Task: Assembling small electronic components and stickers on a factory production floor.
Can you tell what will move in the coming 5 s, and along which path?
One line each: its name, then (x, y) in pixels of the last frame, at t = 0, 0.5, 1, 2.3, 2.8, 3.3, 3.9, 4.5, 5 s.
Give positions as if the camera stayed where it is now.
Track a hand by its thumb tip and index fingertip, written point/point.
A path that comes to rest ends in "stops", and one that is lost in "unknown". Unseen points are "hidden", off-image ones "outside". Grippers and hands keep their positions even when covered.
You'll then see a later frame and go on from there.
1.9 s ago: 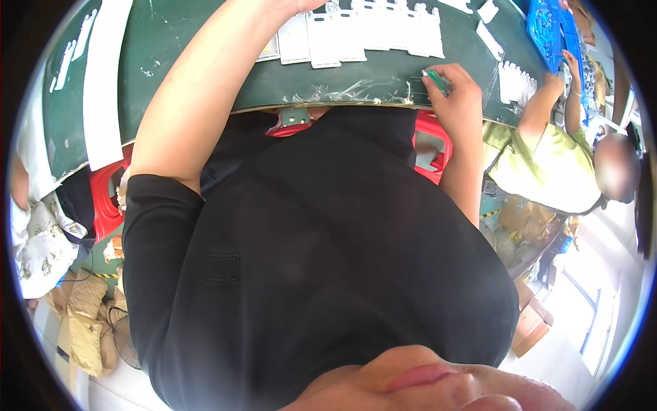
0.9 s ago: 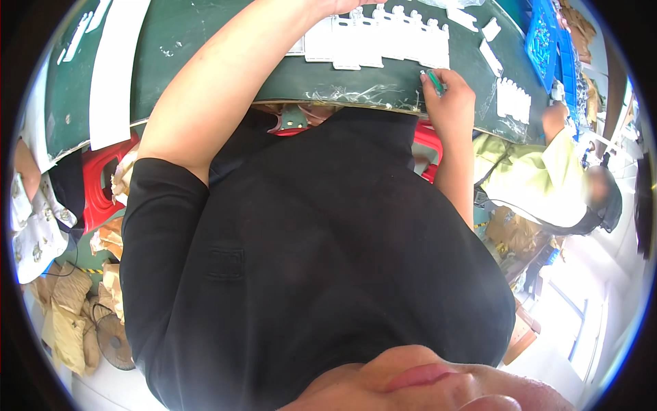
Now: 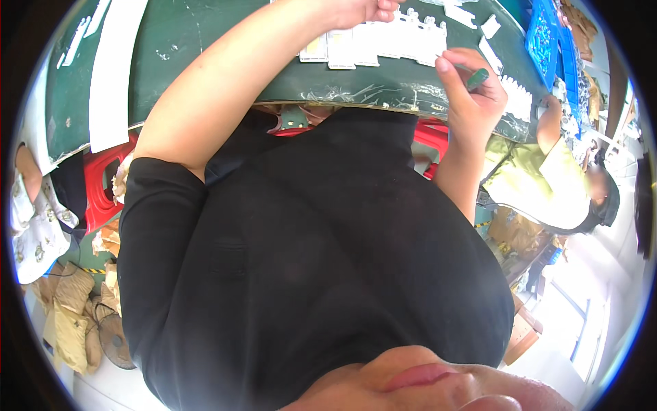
green-handled screwdriver: (476, 79) (425, 46) (477, 38) (429, 36) (427, 36) (429, 36) (429, 39) (451, 42) hidden
small white plastic part: (439, 58) (387, 22) (440, 16) hidden hidden hidden hidden hidden hidden
left hand: outside (414, 2)/(419, 16) outside/(412, 3) outside/(408, 2) outside/(409, 0) outside/(410, 0) outside/(409, 1) outside/(411, 2) outside/(425, 7)
right hand: (436, 61)/(445, 53) (391, 31)/(397, 20) (440, 20)/(448, 14) (426, 40)/(423, 30) (426, 39)/(427, 31) (428, 38)/(428, 29) (427, 41)/(423, 32) (444, 37)/(446, 32) (469, 30)/(454, 28)

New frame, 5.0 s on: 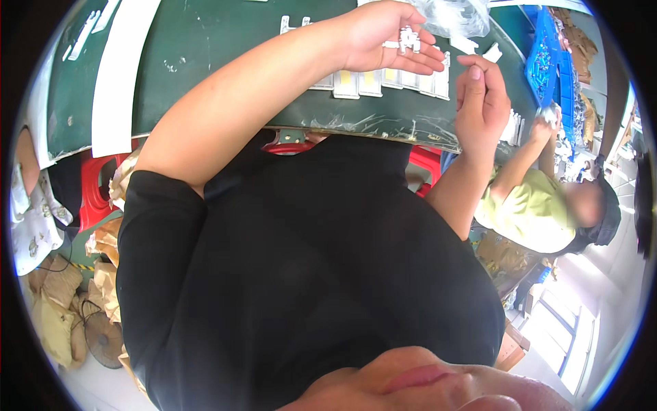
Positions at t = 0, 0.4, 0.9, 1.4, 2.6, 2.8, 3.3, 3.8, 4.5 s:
handful of small white plastic parts: (409, 40) (410, 42) (403, 31) (385, 8) (394, 16) (400, 24) (407, 36) (402, 22) (394, 14)
small white plastic part: hidden hidden (427, 37) (414, 51) hidden hidden hidden hidden hidden
left hand: (421, 21)/(432, 39) (420, 21)/(434, 42) (418, 18)/(433, 35) outside/(421, 7) (411, 1)/(424, 15) (414, 5)/(427, 25) (420, 12)/(431, 35) (416, 2)/(430, 25) outside/(425, 14)
right hand: (472, 66)/(458, 63) (426, 54)/(429, 45) (430, 44)/(437, 40) (420, 56)/(421, 50) (418, 63)/(419, 57) (428, 62)/(431, 54) (418, 48)/(418, 38) (433, 47)/(437, 41) (436, 40)/(442, 38)

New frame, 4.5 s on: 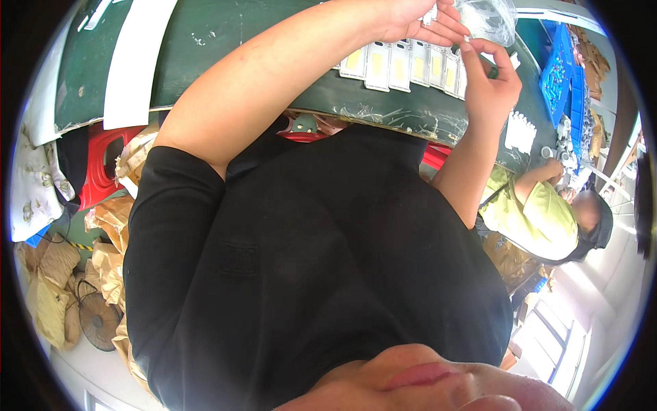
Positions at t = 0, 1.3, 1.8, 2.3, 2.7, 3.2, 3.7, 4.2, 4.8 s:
small white plastic part: (467, 38) (475, 41) (474, 40) (475, 41) (477, 40) (443, 43) hidden hidden hidden
left hand: (450, 1)/(458, 19) (470, 41)/(463, 38) (465, 45)/(456, 40) (468, 44)/(462, 41) (468, 43)/(461, 38) outside outside outside outside
right hand: (467, 45)/(473, 44) (483, 45)/(480, 46) (476, 49)/(476, 42) (482, 50)/(478, 44) (482, 47)/(480, 43) (451, 47)/(454, 42) (423, 47)/(425, 44) (419, 50)/(421, 49) (423, 51)/(425, 51)

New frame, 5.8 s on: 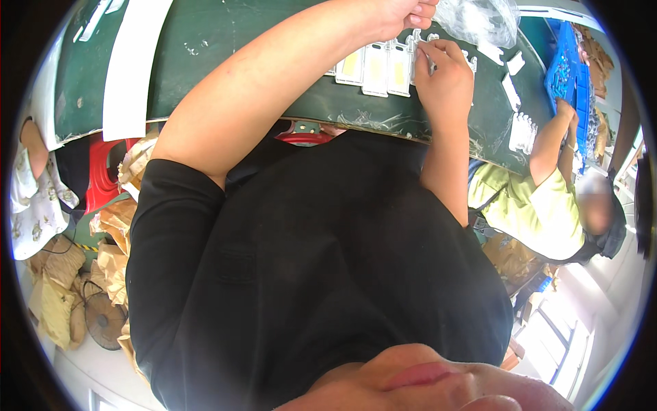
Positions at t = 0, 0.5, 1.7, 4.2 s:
handful of small white plastic parts: hidden (422, 11) outside outside
left hand: outside outside/(452, 4) outside outside
right hand: (422, 52)/(422, 48) (463, 36)/(466, 28) (446, 1)/outside (404, 54)/(404, 51)

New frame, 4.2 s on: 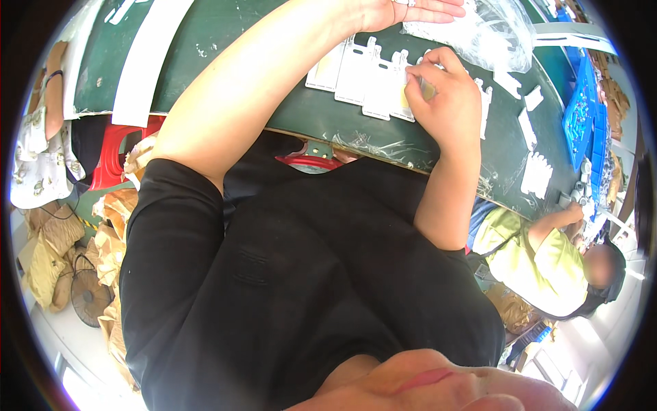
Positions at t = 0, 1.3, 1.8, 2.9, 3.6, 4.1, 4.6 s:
handful of small white plastic parts: (404, 2) (438, 33) (437, 27) hidden hidden (418, 6) outside
small white plastic part: hidden (417, 52) (420, 48) (382, 66) hidden hidden hidden
left hand: outside (451, 7)/(465, 35) outside/(463, 23) outside outside outside outside
right hand: (413, 78)/(413, 75) (424, 63)/(424, 48) (416, 55)/(427, 45) (389, 75)/(391, 72) (389, 77)/(392, 77) (392, 75)/(392, 68) (423, 11)/outside

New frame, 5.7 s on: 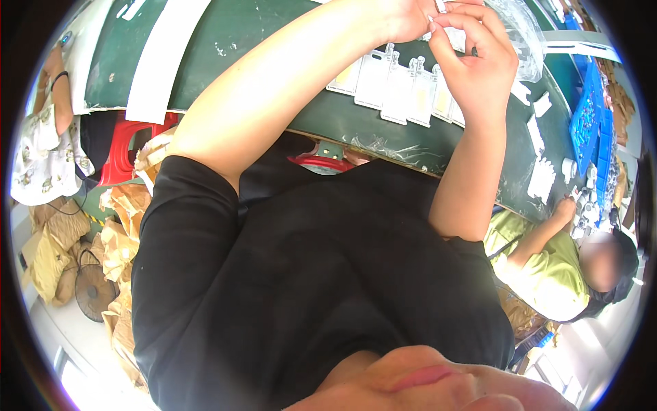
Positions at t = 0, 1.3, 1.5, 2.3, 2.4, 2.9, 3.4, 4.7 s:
small white plastic part: hidden hidden hidden (437, 7) (436, 9) (428, 16) hidden (350, 41)
left hand: outside outside outside outside outside/(464, 0) outside outside outside
right hand: (442, 31)/(446, 24) (379, 65)/(384, 65) (383, 63)/(387, 62) (443, 18)/(450, 14) (444, 18)/(450, 17) (431, 25)/(427, 10) (419, 34)/(421, 25) (359, 51)/(357, 43)

